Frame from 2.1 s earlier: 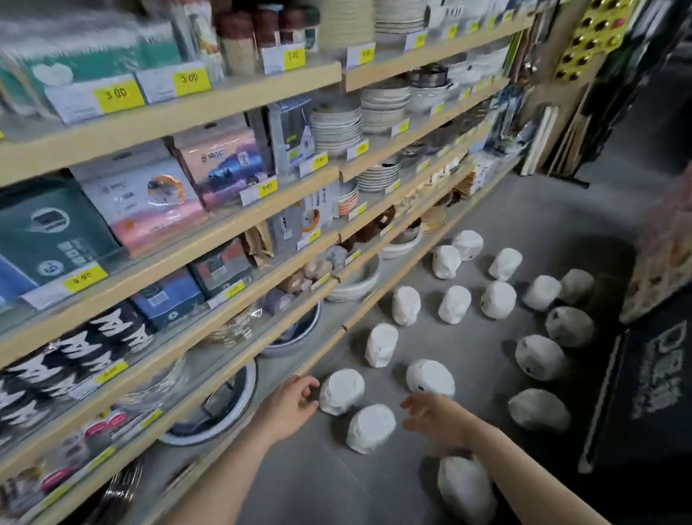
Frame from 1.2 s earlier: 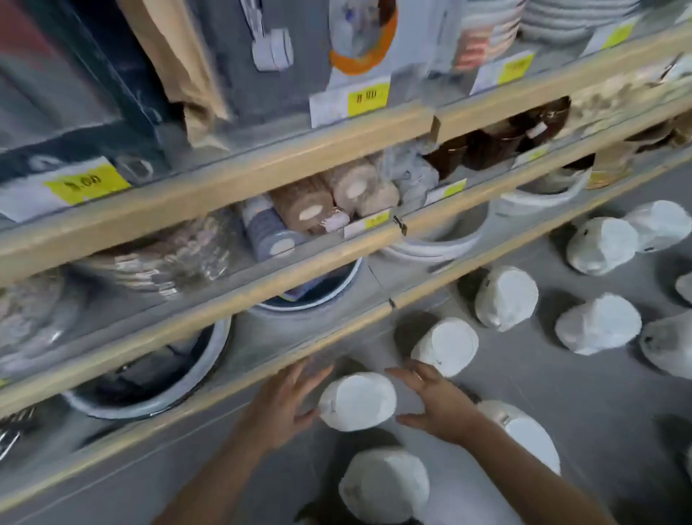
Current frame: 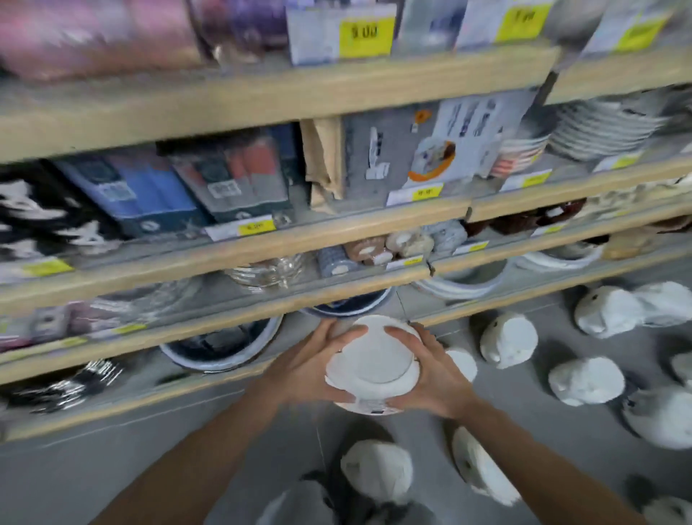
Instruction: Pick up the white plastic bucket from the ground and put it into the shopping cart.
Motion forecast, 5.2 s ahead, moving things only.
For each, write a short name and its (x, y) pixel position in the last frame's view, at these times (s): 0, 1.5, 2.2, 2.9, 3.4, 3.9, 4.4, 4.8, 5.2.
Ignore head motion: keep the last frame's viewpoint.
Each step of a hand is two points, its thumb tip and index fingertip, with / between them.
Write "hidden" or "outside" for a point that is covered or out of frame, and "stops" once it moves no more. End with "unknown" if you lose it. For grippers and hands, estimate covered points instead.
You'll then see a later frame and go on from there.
white plastic bucket: (373, 364) hidden hidden hidden outside outside outside stops

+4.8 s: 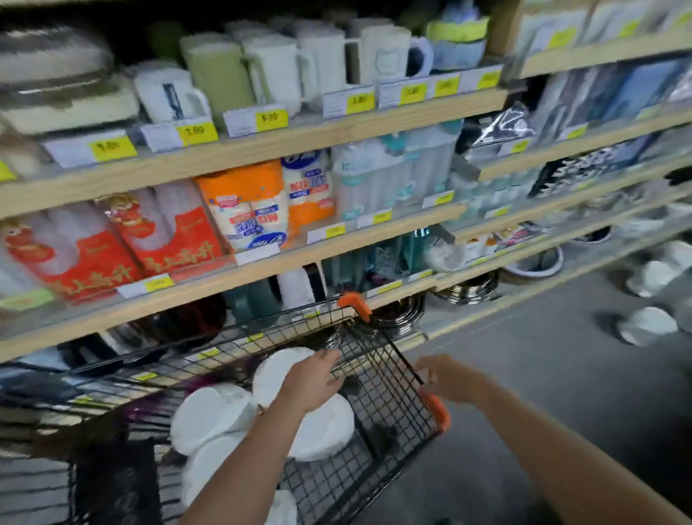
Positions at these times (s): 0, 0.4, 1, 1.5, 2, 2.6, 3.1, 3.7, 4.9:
white plastic bucket: (647, 326) (647, 326) (647, 326) (647, 326) (647, 326) (647, 326) (647, 326) (680, 284) outside
left hand: (344, 372)/(340, 357) (531, 350)/(527, 336) outside outside outside outside (664, 329)/(649, 304) outside/(687, 260) outside
right hand: (421, 383)/(415, 368) (596, 379)/(585, 363) outside outside outside outside (669, 330)/(658, 302) outside/(687, 261) outside

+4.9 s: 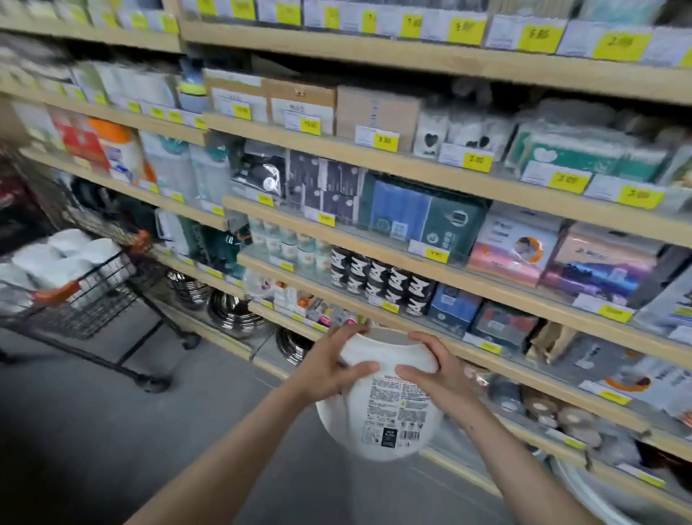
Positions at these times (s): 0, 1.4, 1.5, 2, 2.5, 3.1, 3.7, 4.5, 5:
white plastic bucket: (379, 394) outside outside outside outside outside (46, 285) (7, 257) hidden
left hand: (375, 361)/(371, 326) outside outside outside outside outside/(14, 245) (27, 293)/(41, 295) (44, 242)/(41, 238) (118, 293)/(119, 290)
right hand: (394, 367)/(405, 335) outside/(10, 193) outside/(7, 193) outside/(12, 217) outside/(11, 241) outside/(8, 230) (65, 290)/(65, 278) (55, 260)/(70, 258) (91, 329)/(112, 333)

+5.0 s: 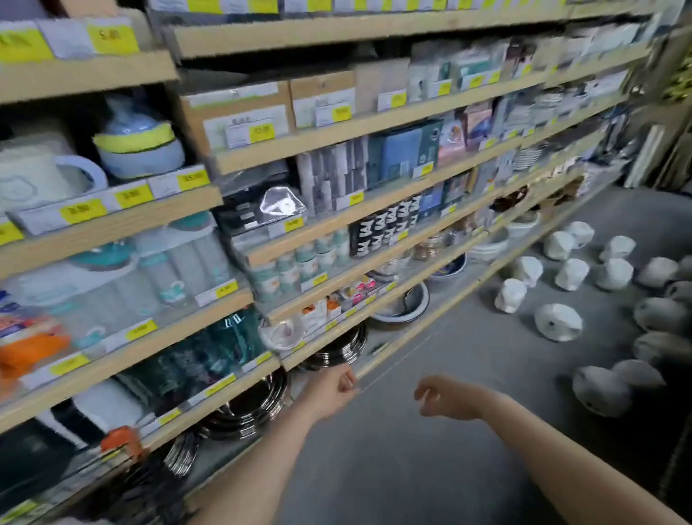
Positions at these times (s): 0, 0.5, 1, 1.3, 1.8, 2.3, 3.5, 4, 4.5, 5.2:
white plastic bucket: (601, 391) (601, 391) (601, 391) (601, 391) (601, 391) (600, 379) (597, 247) (497, 280) (351, 393) outside
left hand: (356, 388)/(355, 384) (485, 307)/(486, 302) (546, 259)/(548, 258) (585, 278)/(589, 276) (583, 365)/(603, 355) (590, 372)/(607, 356) (607, 242)/(581, 217) (508, 286)/(466, 256) (369, 405)/(301, 382) outside
right hand: (418, 408)/(415, 397) (551, 323)/(547, 318) (612, 293)/(617, 289) (645, 303)/(651, 297) (608, 382)/(619, 364) (599, 377)/(613, 363) (620, 245)/(594, 217) (520, 280)/(481, 253) (375, 384)/(318, 368) (88, 499)/outside

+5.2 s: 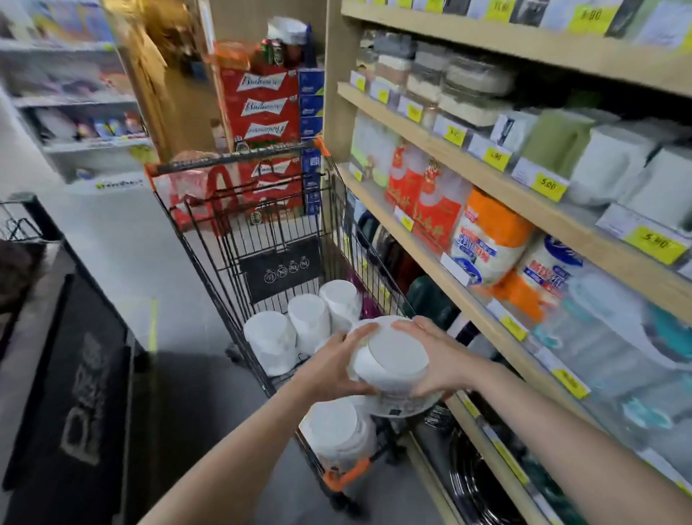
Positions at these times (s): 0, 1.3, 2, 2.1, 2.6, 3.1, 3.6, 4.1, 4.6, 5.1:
white plastic bucket: (391, 366) (387, 383) (384, 394) (385, 398) (387, 392) (393, 405) stops
left hand: (378, 386)/(373, 319) (352, 443)/(347, 388) (368, 411)/(353, 377) (363, 406)/(352, 375) (360, 386)/(350, 359) (430, 384)/(431, 369) outside unknown
right hand: (408, 392)/(391, 321) (402, 392)/(381, 348) (395, 408)/(390, 373) (399, 413)/(394, 380) (410, 391)/(396, 364) (483, 449)/(489, 437) outside unknown

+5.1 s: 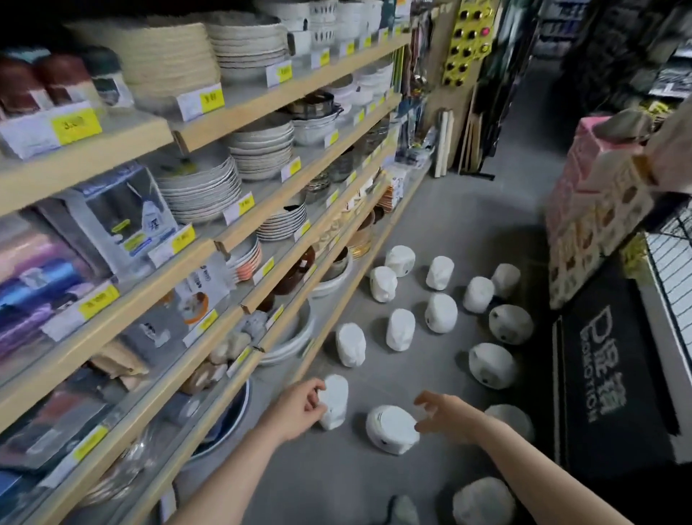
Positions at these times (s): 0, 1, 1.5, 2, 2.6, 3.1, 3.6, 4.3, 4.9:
white plastic bucket: (391, 429) (395, 422) (391, 369) (377, 327) outside hidden hidden hidden hidden
left hand: (325, 405)/(327, 390) (389, 432)/(392, 405) (389, 379)/(385, 346) (368, 308)/(350, 294) outside unknown
right hand: (414, 424)/(416, 402) (397, 440)/(401, 409) (399, 373)/(397, 349) (379, 299)/(376, 282) outside/(145, 495) unknown

